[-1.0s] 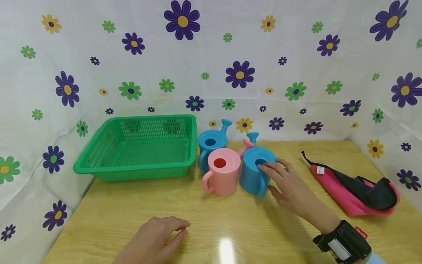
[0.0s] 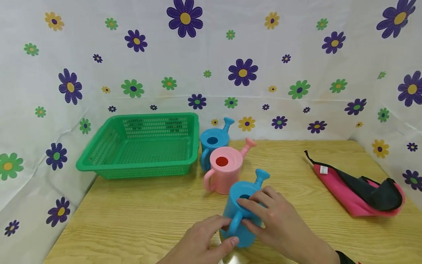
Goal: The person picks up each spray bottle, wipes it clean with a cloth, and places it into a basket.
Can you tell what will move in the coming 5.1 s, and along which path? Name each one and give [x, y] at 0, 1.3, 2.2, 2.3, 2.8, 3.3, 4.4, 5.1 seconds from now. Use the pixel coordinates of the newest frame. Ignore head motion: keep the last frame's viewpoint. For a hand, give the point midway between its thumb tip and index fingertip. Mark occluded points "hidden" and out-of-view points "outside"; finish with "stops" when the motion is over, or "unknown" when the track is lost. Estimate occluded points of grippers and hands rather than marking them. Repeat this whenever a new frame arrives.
blue watering can: [242, 213] [228, 187] [234, 191] [233, 191] [235, 193] [233, 193] [226, 180] [225, 183]
pink and black cloth: [363, 194] [358, 192] [292, 200] [291, 195] [293, 192] [291, 196] [280, 206] [279, 207]
left hand: [229, 225] [210, 193] [207, 179] [205, 178] [210, 182] [209, 184] [195, 174] [195, 176]
right hand: [232, 209] [299, 195] [247, 181] [242, 178] [230, 181] [224, 187] [221, 217] [222, 216]

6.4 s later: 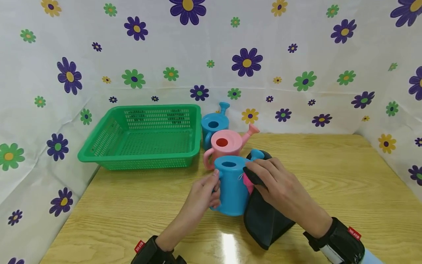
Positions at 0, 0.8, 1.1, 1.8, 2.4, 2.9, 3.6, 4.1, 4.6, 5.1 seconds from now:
blue watering can: [232, 186] [234, 186] [230, 176] [225, 174] [226, 177] [229, 183] [232, 190] [231, 191] [231, 190] [228, 187]
pink and black cloth: [265, 205] [265, 208] [269, 205] [269, 206] [269, 206] [266, 218] [268, 209] [268, 211] [267, 212] [265, 218]
left hand: [210, 178] [214, 181] [207, 175] [196, 171] [196, 174] [198, 177] [201, 181] [201, 182] [201, 181] [198, 179]
right hand: [242, 175] [236, 184] [230, 196] [224, 209] [225, 207] [228, 197] [245, 179] [245, 182] [244, 184] [239, 192]

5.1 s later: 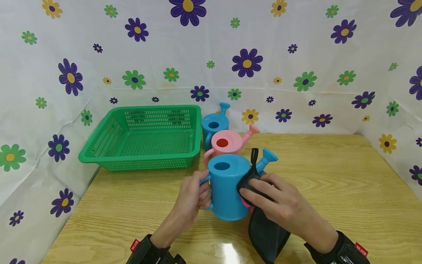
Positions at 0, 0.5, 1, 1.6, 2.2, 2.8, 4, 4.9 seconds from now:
blue watering can: [229, 188] [222, 179] [219, 176] [219, 177] [224, 185] [228, 192] stops
pink and black cloth: [266, 219] [264, 219] [265, 219] [265, 220] [266, 215] [266, 216] [268, 209] [271, 198]
left hand: [198, 179] [190, 173] [184, 171] [184, 172] [191, 177] [196, 182] [194, 181] [192, 181]
right hand: [239, 192] [236, 202] [237, 204] [241, 200] [243, 189] [246, 185] [251, 177] [262, 166]

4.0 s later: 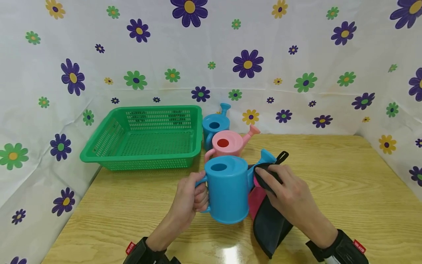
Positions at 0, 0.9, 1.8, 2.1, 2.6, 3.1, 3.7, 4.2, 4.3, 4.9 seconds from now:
blue watering can: [228, 190] [226, 190] [227, 190] [227, 190] [224, 186] [225, 179] [221, 175] stops
pink and black cloth: [268, 209] [272, 198] [269, 199] [266, 202] [263, 210] [264, 208] [265, 210] [265, 211] [265, 212] [267, 220]
left hand: [195, 181] [193, 180] [192, 180] [191, 180] [188, 178] stops
right hand: [251, 177] [263, 166] [258, 169] [252, 175] [244, 188] [249, 179] [248, 182] [248, 185] [248, 186] [236, 197]

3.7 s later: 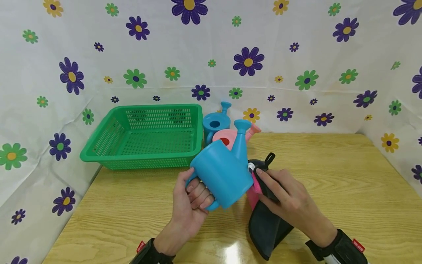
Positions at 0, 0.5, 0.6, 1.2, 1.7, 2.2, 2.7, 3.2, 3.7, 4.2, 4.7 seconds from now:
pink and black cloth: [266, 210] [267, 211] [267, 212] [268, 219] [267, 217] [268, 217] [265, 220] [266, 217] [267, 210] [267, 211] [266, 217]
right hand: [249, 181] [249, 185] [249, 185] [237, 196] [227, 208] [233, 202] [240, 192] [248, 186] [251, 179] [250, 182] [237, 192]

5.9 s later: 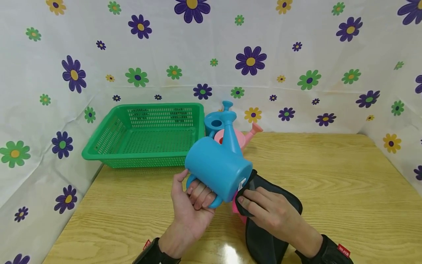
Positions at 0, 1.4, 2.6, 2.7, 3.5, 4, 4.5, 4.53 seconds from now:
blue watering can: [218, 169] [244, 191] [240, 194] [239, 194] [239, 195] [243, 200] [246, 205] [246, 205]
pink and black cloth: [268, 216] [300, 174] [270, 184] [270, 184] [269, 184] [274, 188] [276, 193] [277, 193]
left hand: [184, 179] [222, 201] [220, 203] [219, 202] [216, 203] [217, 209] [220, 214] [220, 215]
right hand: [234, 201] [271, 153] [244, 188] [244, 190] [246, 194] [249, 182] stops

